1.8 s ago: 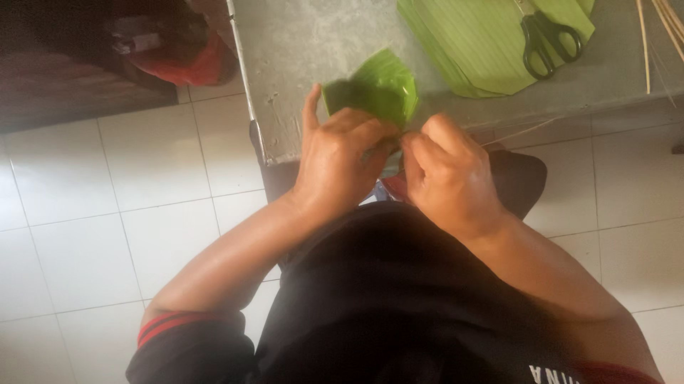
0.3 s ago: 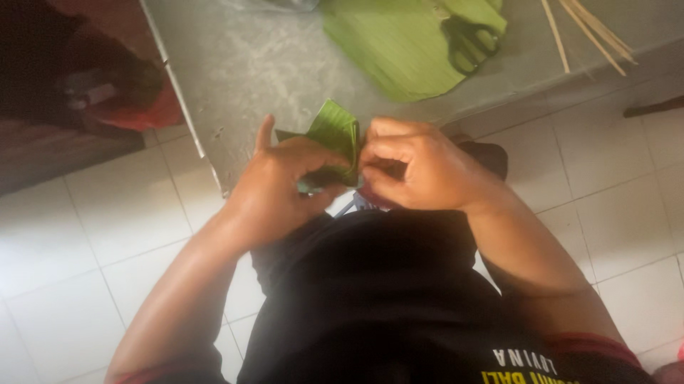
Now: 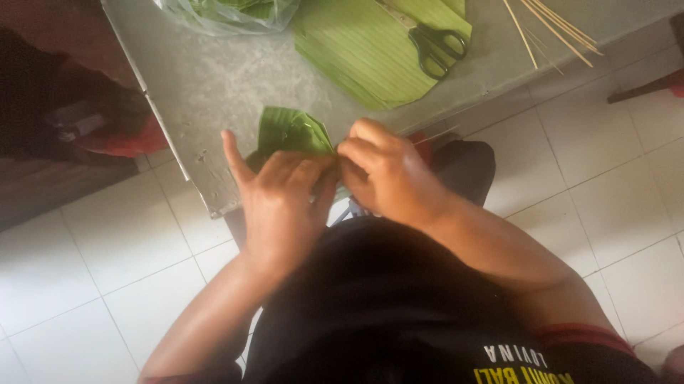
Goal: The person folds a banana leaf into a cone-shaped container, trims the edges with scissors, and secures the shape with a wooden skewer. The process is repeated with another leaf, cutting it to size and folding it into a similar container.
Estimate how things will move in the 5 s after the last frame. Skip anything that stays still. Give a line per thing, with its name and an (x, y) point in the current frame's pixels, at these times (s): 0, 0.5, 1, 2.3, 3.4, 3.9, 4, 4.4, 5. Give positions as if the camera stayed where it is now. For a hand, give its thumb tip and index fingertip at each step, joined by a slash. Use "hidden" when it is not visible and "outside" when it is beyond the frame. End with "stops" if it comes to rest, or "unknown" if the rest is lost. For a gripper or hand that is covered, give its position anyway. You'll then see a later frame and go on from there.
folded banana leaf cup: (294, 141) (304, 133) (323, 119) (343, 129) (452, 218) (455, 231) (464, 230) (440, 224) (447, 230)
black-handled scissors: (427, 38) (427, 38) (427, 38) (445, 45) (466, 275) (465, 279) (502, 163) (505, 223) (542, 217)
thin wooden skewer: (438, 135) hidden hidden hidden (522, 59) stops
left hand: (333, 170)/(329, 164) (345, 164)/(345, 161) (345, 165)/(351, 158) (280, 119)/(332, 104) (383, 208)/(424, 170) (391, 223)/(425, 181) (394, 220)/(422, 180) (377, 201)/(424, 164) (395, 178)/(447, 174)
right hand: (343, 165)/(341, 155) (364, 152)/(356, 146) outside (463, 68)/(472, 56) (445, 267)/(450, 247) (446, 256)/(447, 258) (450, 255)/(449, 258) (470, 269)/(462, 246) (484, 242)/(507, 211)

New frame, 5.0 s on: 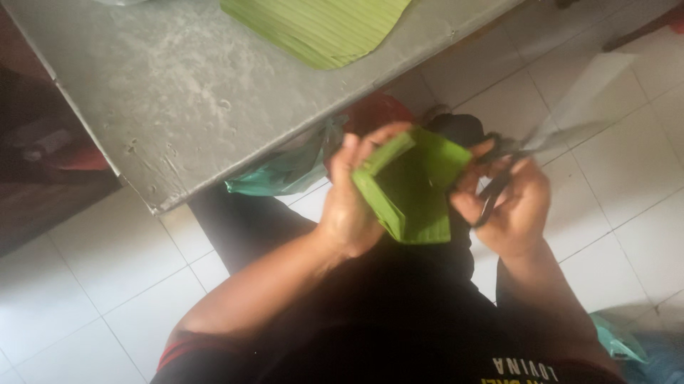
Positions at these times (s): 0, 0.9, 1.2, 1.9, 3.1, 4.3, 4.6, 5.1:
folded banana leaf cup: (413, 186) (394, 188) (403, 185) (387, 185) (371, 160) (400, 187) (411, 205) (382, 182)
black-handled scissors: (513, 158) (471, 181) (462, 186) (452, 163) (428, 201) (494, 194) (501, 169) (444, 210)
left hand: (344, 133)/(412, 126) (335, 171)/(382, 128) (344, 173)/(389, 130) (350, 139)/(392, 136) (299, 139)/(354, 107) (349, 182)/(369, 137) (350, 161)/(390, 129) (330, 149)/(372, 136)
right hand: (454, 195)/(478, 157) (416, 219)/(429, 217) (437, 216)/(439, 224) (435, 173)/(453, 159) (409, 235)/(431, 208) (446, 229)/(452, 207) (438, 179)/(455, 165) (428, 250)/(446, 220)

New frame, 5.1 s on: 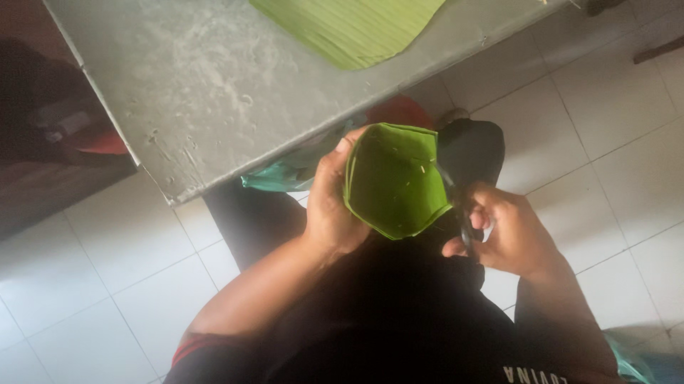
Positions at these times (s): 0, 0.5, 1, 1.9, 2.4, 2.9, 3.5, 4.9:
folded banana leaf cup: (395, 179) (403, 196) (407, 199) (424, 186) (366, 133) (386, 143) (401, 141) (418, 172)
black-handled scissors: (460, 208) hidden hidden (551, 175) (419, 229) (417, 210) (424, 209) (530, 209)
left hand: (342, 146)/(386, 133) (350, 164)/(391, 147) (349, 166)/(394, 145) (373, 140)/(431, 142) (363, 177)/(325, 104) (386, 189)/(343, 115) (399, 185)/(359, 115) (361, 158)/(390, 114)
right hand: (442, 248)/(462, 217) (440, 214)/(451, 225) (437, 222)/(445, 221) (467, 175)/(498, 145) (400, 286)/(419, 239) (395, 262)/(426, 244) (400, 262)/(423, 244) (449, 189)/(483, 156)

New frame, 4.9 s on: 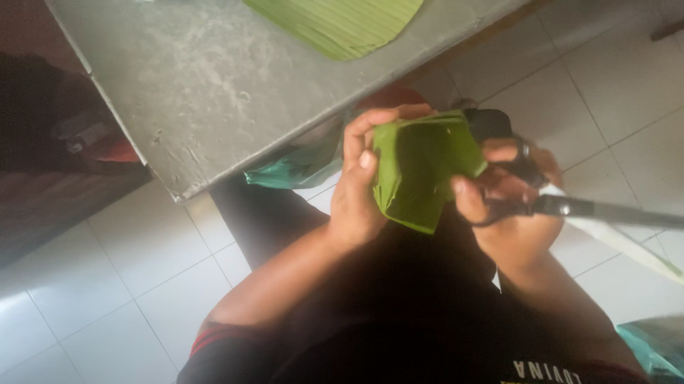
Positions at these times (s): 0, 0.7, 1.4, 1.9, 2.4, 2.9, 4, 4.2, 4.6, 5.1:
folded banana leaf cup: (423, 169) (391, 176) (350, 123) (389, 136) outside outside (497, 77) (471, 89) (458, 89) (516, 97)
black-handled scissors: (540, 203) (484, 221) (541, 188) (504, 166) outside outside (516, 163) (551, 167) (644, 144) (654, 33)
left hand: (365, 157)/(393, 112) (342, 206)/(386, 140) (304, 104)/(373, 83) (324, 134)/(361, 78) (339, 116)/(327, 49) (311, 82)/(300, 20) (420, 49)/(482, 50) (408, 47)/(472, 53) (400, 39)/(471, 56) (438, 37)/(503, 68)
right hand: (457, 185)/(490, 151) (476, 270)/(521, 223) (503, 243)/(515, 206) (447, 222)/(456, 165) outside outside (465, 198)/(490, 179) (498, 199)/(516, 182) (533, 182)/(567, 146) (543, 76)/(601, 34)

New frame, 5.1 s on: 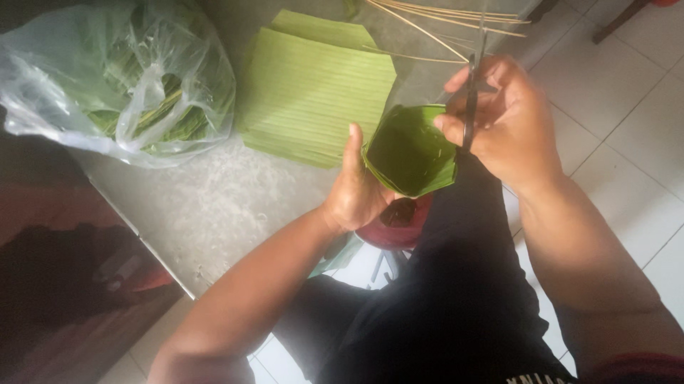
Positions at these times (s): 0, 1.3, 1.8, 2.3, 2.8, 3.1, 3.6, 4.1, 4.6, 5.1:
folded banana leaf cup: (411, 150) hidden outside stops
black-handled scissors: (472, 85) hidden outside outside outside stops
flat banana leaf sheet: (315, 96) (315, 96) (315, 96) (315, 96) (310, 82) (323, 54) (250, 177) (264, 190) (277, 188) (279, 115)
flat banana leaf sheet: hidden hidden hidden hidden hidden (250, 139) (250, 139) (270, 84) (206, 72) (290, 214)
left hand: (349, 123)/(419, 122) (370, 132)/(410, 121) (380, 134)/(416, 122) (392, 146)/(425, 133) (431, 187)/(448, 158) (334, 187)/(311, 148) (184, 245)/(225, 204) (198, 242)/(223, 209) (194, 237)/(225, 203) (221, 249)/(281, 191)

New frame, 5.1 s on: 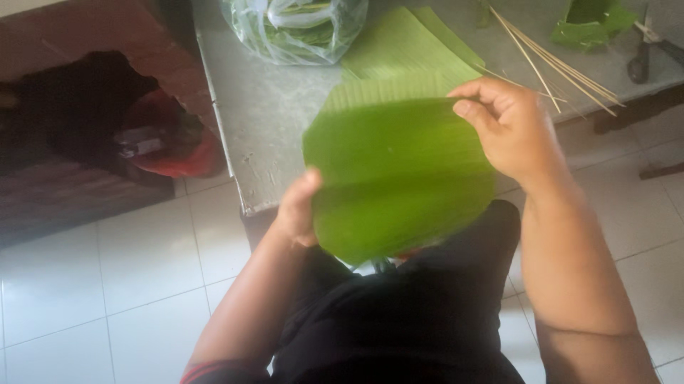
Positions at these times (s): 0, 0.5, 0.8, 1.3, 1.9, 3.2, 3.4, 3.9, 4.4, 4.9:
flat banana leaf sheet: (385, 91) (391, 94) (404, 92) (419, 229) (347, 208) (324, 233) (323, 240) (371, 217) (374, 45) (465, 220)
flat banana leaf sheet: (398, 176) (401, 178) (406, 173) (422, 150) (373, 147) (310, 172) (306, 179) (324, 169) (441, 97) (471, 147)
flat banana leaf sheet: (401, 45) (401, 45) (401, 45) (401, 45) (401, 45) (416, 69) (413, 68) (414, 96) (369, 144) (383, 168)
left hand: (311, 169)/(368, 154) (329, 202)/(365, 169) (329, 197)/(366, 167) (324, 177)/(357, 144) (316, 164)/(347, 149) (254, 209)/(278, 173) (250, 218)/(272, 183) (308, 202)/(333, 167) (349, 194)/(357, 170) (346, 193)/(359, 186)
right hand: (455, 102)/(448, 94) (476, 137)/(473, 101) (459, 157)/(462, 118) (479, 127)/(487, 99) (358, 236)/(356, 196) (421, 132)/(435, 112) (429, 120)/(432, 112) (532, 131)/(543, 127) (454, 175)/(460, 161) (449, 180)/(464, 127)

